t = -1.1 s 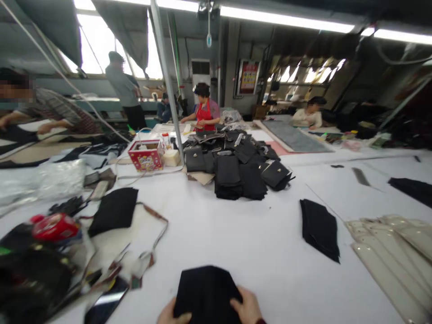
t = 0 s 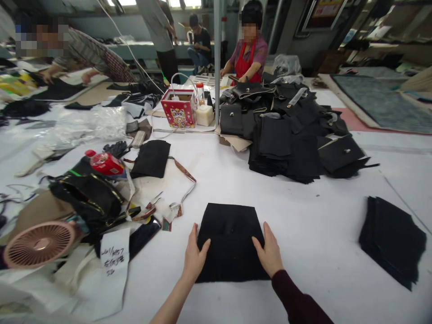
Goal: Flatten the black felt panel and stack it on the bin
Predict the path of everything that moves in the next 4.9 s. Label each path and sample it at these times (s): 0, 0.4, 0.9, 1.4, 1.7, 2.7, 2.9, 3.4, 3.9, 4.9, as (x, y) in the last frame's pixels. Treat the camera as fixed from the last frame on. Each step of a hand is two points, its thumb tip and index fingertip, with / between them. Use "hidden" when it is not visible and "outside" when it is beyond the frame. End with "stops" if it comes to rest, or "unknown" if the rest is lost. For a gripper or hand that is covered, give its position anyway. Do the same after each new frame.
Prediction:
left hand: (208, 239)/(196, 224) (211, 246)/(201, 228) (211, 247)/(202, 229) (210, 247)/(201, 229) (209, 246)/(202, 228) (213, 212)/(213, 205) (214, 212)/(214, 205) (214, 212)/(215, 210) (214, 211)/(212, 203) (212, 207)/(211, 199)
right hand: (255, 237)/(264, 224) (251, 244)/(260, 229) (232, 220)/(241, 205) (231, 234)/(242, 217) (225, 222)/(235, 206) (251, 213)/(251, 209) (250, 212)/(250, 210) (251, 212)/(248, 206) (250, 211)/(251, 210) (253, 212)/(254, 213)

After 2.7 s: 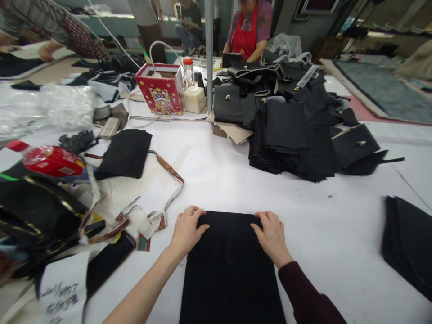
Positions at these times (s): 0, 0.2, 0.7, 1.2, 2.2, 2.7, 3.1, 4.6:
left hand: (206, 225)/(205, 216) (207, 225)/(207, 215) (207, 225)/(209, 224) (207, 224)/(204, 213) (204, 217)/(203, 207) (199, 238)/(193, 220) (207, 264)/(199, 237) (202, 273)/(189, 248)
right hand: (256, 224)/(255, 219) (254, 223)/(254, 220) (255, 223)/(251, 216) (255, 222)/(254, 221) (259, 223)/(259, 224) (261, 226)/(267, 210) (236, 245)/(248, 222) (287, 263)/(292, 247)

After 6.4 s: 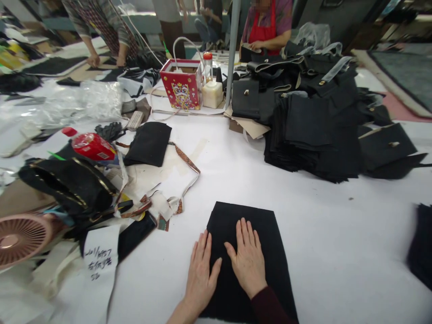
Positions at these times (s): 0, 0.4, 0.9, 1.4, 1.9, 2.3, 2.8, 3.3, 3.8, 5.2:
left hand: (217, 258)/(211, 236) (226, 256)/(228, 235) (227, 255)/(228, 233) (219, 271)/(224, 251) (231, 296)/(239, 283) (228, 296)/(239, 285) (222, 296)/(233, 281) (218, 272)/(215, 248) (211, 246)/(208, 228) (218, 239)/(216, 230)
right hand: (227, 243)/(239, 221) (254, 243)/(268, 225) (270, 244)/(279, 227) (289, 279)/(296, 258) (264, 296)/(262, 277) (273, 301)/(272, 282) (278, 302)/(278, 280) (269, 274)/(279, 252) (283, 262)/(286, 245) (281, 255)/(280, 246)

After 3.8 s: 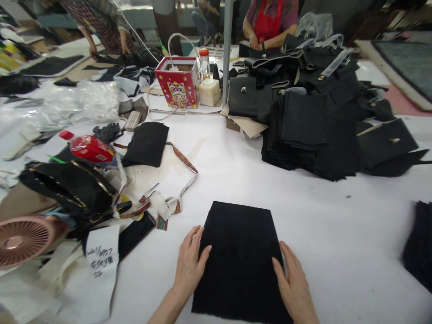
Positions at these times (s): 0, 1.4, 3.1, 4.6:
black felt panel: (241, 257) (243, 259) (237, 267) (243, 263)
left hand: (206, 246)/(204, 228) (213, 240)/(212, 230) (203, 264)/(198, 235) (211, 261)/(208, 243)
right hand: (277, 260)/(280, 244) (274, 254)/(275, 245) (271, 263)/(273, 258) (275, 259)/(277, 254)

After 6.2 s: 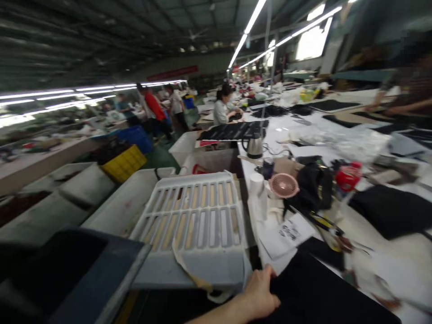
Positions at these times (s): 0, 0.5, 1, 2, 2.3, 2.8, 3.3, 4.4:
black felt panel: (321, 295) (162, 221) (90, 261) (66, 273) (72, 274) (74, 274) stops
left hand: (279, 309)/(275, 281) (135, 260)/(137, 247) (60, 305)/(54, 301) (36, 309)/(32, 308) (44, 308)/(40, 307) (43, 305)/(38, 304) (46, 304)/(40, 306) (43, 306)/(28, 313)

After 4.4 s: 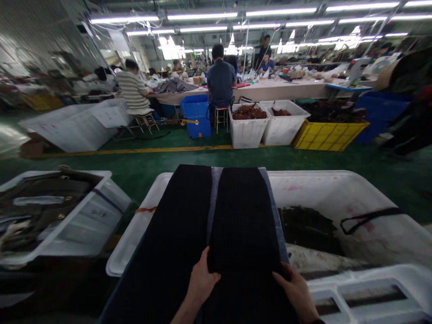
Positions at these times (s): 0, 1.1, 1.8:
black felt panel: (244, 268) (246, 285) (245, 287)
left hand: (216, 275)/(210, 247) (215, 274)/(214, 247) (228, 312)/(237, 297)
right hand: (276, 271)/(277, 263) (276, 273)/(283, 261) (264, 300)/(258, 286)

